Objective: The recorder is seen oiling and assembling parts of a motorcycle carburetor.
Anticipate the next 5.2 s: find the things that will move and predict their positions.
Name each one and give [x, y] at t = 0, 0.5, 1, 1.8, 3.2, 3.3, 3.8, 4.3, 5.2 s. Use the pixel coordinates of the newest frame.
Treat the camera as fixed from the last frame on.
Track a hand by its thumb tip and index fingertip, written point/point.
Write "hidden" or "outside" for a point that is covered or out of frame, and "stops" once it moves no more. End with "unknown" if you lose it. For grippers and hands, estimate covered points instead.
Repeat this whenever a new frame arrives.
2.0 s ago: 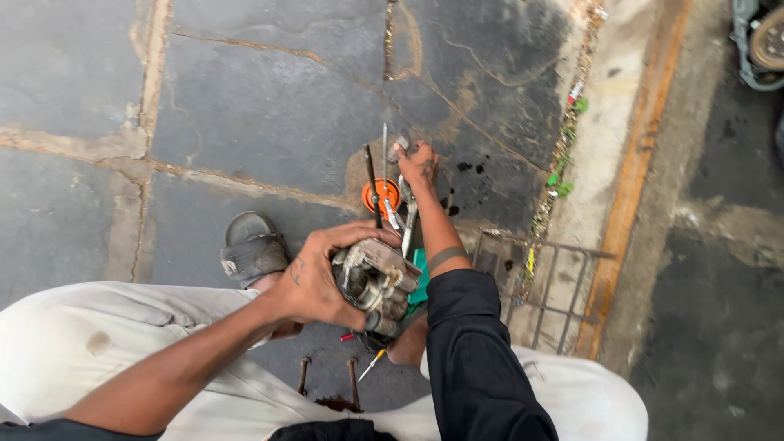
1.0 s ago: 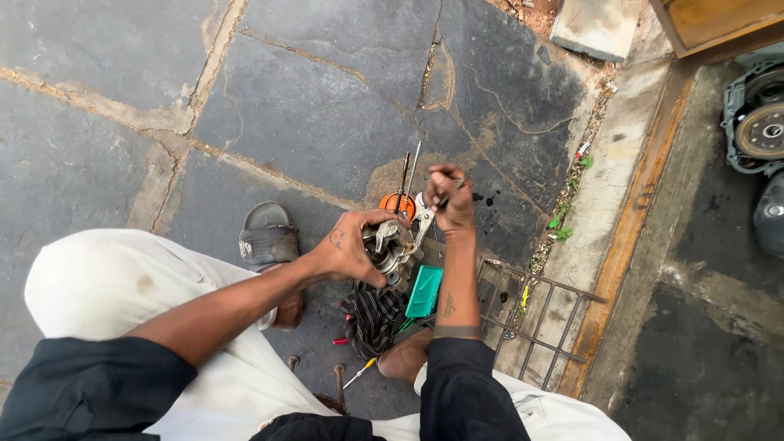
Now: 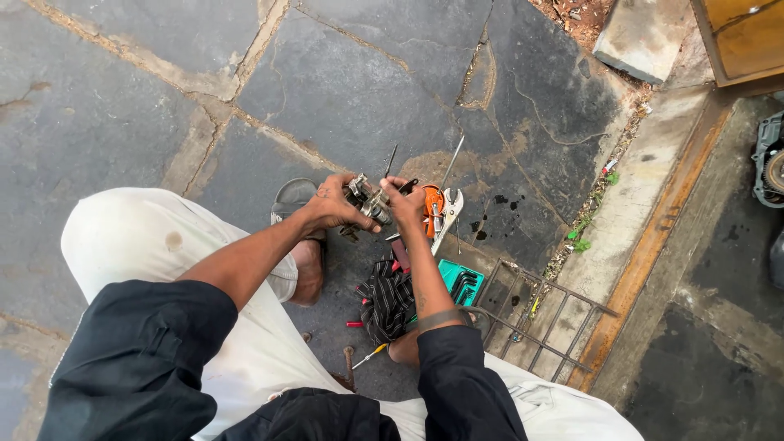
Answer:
metal brake caliper assembly: [368, 202] [372, 189] [439, 193] [518, 261] [525, 259] stops
long dark Allen key: [390, 164] [378, 228] [382, 226] [393, 218] stops
black brake pad: [405, 187] [397, 213] [485, 207] [515, 267] [512, 259] [509, 258] [504, 258] [511, 247] [511, 261]
left hand: [374, 229]/[365, 193] [389, 201]/[376, 173] [429, 162]/[430, 165] [489, 245]/[504, 222] [487, 252]/[514, 219] [494, 257]/[510, 219] [510, 273]/[513, 228] [510, 270]/[516, 228] [504, 252]/[511, 225]
right hand: [384, 182]/[387, 180] [377, 215]/[384, 219] [475, 215]/[478, 199] [512, 296]/[527, 288] [503, 298]/[511, 288] [498, 298]/[506, 289] [486, 301]/[498, 294] [491, 296]/[505, 288] [505, 303]/[524, 284]

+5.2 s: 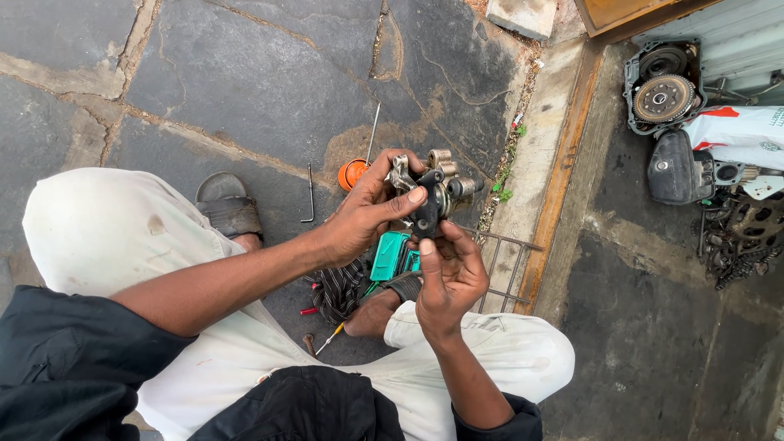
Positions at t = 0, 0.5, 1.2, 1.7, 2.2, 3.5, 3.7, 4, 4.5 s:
metal brake caliper assembly: [431, 186] [425, 177] [348, 220] [325, 225] [317, 204] [317, 204] [304, 209] [311, 230] [334, 175]
black brake pad: [426, 206] [442, 195] [459, 183] [362, 239] hidden hidden [360, 243] [326, 234] [369, 171]
left hand: [416, 193]/[420, 170] [414, 173]/[415, 155] [359, 249]/[350, 194] [330, 248]/[327, 203] [357, 234]/[363, 213] [364, 228]/[371, 214] [338, 209]/[345, 196] [321, 214]/[300, 205] [328, 155]/[320, 165]
right hand: [428, 246]/[441, 225] [755, 160]/[723, 143] [467, 157]/[456, 162] [355, 237]/[353, 242] [356, 234]/[364, 237] [363, 227]/[361, 226] [367, 234]/[365, 233] [333, 233]/[331, 234] [364, 173]/[358, 159]

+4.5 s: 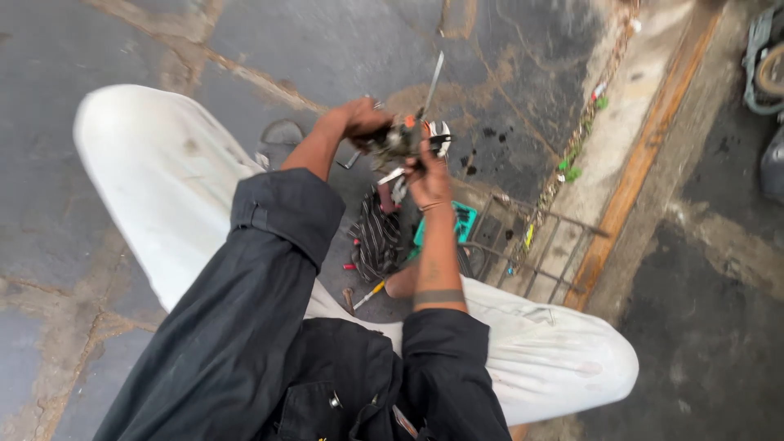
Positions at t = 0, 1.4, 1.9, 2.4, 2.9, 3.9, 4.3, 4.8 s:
metal brake caliper assembly: [394, 141] [437, 157] [470, 215] [491, 250] [448, 172] [434, 169] [432, 166] [439, 160]
black brake pad: [431, 142] [435, 209] [474, 242] [498, 263] [461, 184] [445, 173] [448, 174] [442, 171]
black brake pad: hidden [473, 228] [475, 229] [477, 230] [479, 231] [468, 238] [467, 239] [501, 233]
left hand: [391, 121]/[383, 131] [421, 170]/[441, 127] unknown
right hand: [426, 143]/[421, 128] [449, 248]/[450, 225] unknown

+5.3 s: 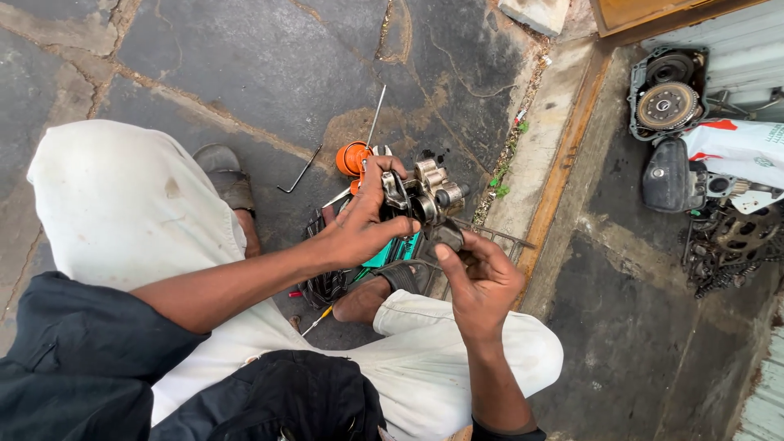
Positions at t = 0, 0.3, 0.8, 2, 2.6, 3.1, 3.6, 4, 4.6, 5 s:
metal brake caliper assembly: [420, 196] [422, 202] [431, 207] [421, 221] [418, 276] [417, 275] [422, 265] [417, 256] [412, 251] [411, 252]
black brake pad: [446, 238] [429, 220] [424, 212] [416, 213] hidden hidden hidden hidden hidden hidden
left hand: [411, 223]/[401, 177] [416, 225]/[403, 179] [416, 233]/[411, 177] [405, 234]/[414, 191] [406, 277]/[419, 229] [410, 281]/[422, 232] [413, 286]/[420, 221] [408, 284]/[414, 200] [401, 276]/[406, 202] [403, 282]/[406, 213]
right hand: [445, 250]/[457, 224] [436, 243]/[449, 222] [426, 245]/[440, 240] [456, 258]/[465, 245] [437, 246]/[432, 225] [429, 244]/[424, 229] [432, 249]/[429, 220] [430, 255]/[429, 218] [422, 252]/[420, 223] [421, 252]/[415, 223]

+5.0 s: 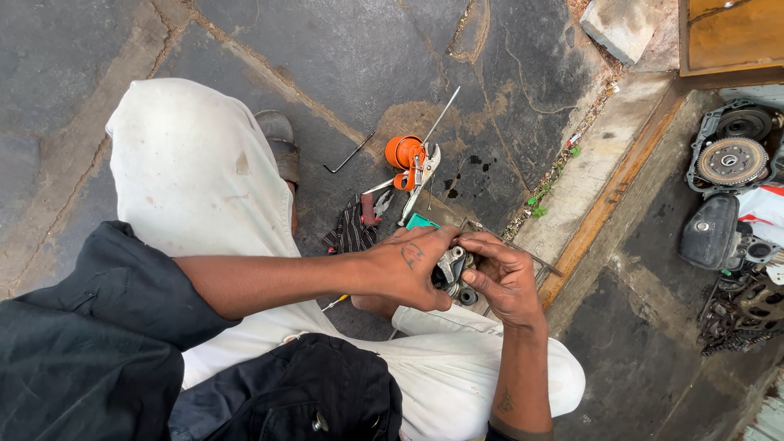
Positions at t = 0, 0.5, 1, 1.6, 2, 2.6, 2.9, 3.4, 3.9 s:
metal brake caliper assembly: [454, 274] [457, 262] [471, 216] [480, 179] [483, 181] [484, 172] [483, 167] [468, 182] [469, 197]
long dark Allen key: [349, 156] [349, 156] [349, 156] [349, 156] [367, 129] [366, 139] [362, 143] [500, 193] [502, 222]
left hand: [442, 304]/[457, 233] [449, 289]/[451, 233] [465, 227]/[464, 190] [463, 191]/[474, 139] [464, 198]/[479, 140] [466, 185]/[482, 129] [468, 182]/[487, 127] [443, 175]/[478, 130] [441, 194]/[480, 155]
right hand: [465, 277]/[465, 245] [469, 265]/[473, 230] [500, 222]/[495, 205] [365, 149]/[379, 124] [358, 114]/[372, 97] [351, 153]/[356, 142] [355, 158]/[354, 148] [489, 226]/[491, 206] [525, 259]/[534, 238]

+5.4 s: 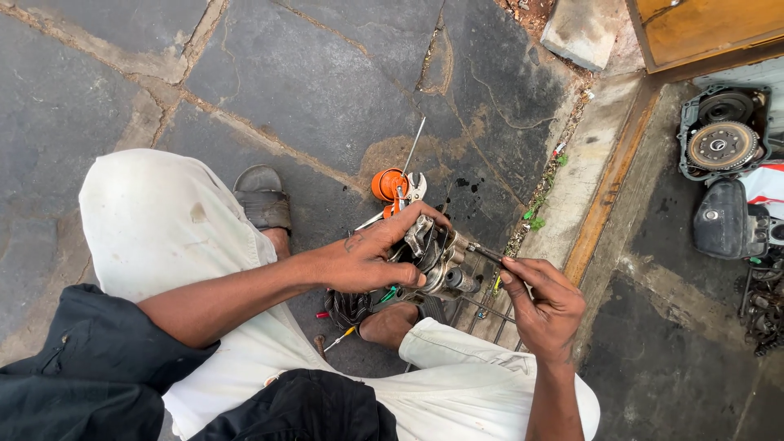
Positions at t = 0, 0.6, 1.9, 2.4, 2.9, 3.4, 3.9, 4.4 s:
metal brake caliper assembly: [436, 257] [440, 255] [437, 258] [439, 267] [438, 259] [441, 240] [441, 249] [482, 199]
long dark Allen key: [490, 256] [493, 258] [489, 258] [482, 262] [489, 262] [494, 231] hidden hidden
left hand: [419, 279]/[448, 230] [420, 270]/[444, 223] [418, 268]/[430, 214] [424, 281]/[440, 240] [423, 270]/[434, 228] [433, 257]/[436, 212] [437, 267]/[440, 214] [473, 210]/[482, 161]
right hand: [505, 273]/[507, 259] [506, 271]/[511, 261] [499, 273]/[502, 266] [483, 279]/[480, 266] [484, 308]/[497, 253] [432, 310]/[491, 256] [407, 290]/[461, 226] [448, 236]/[512, 170]

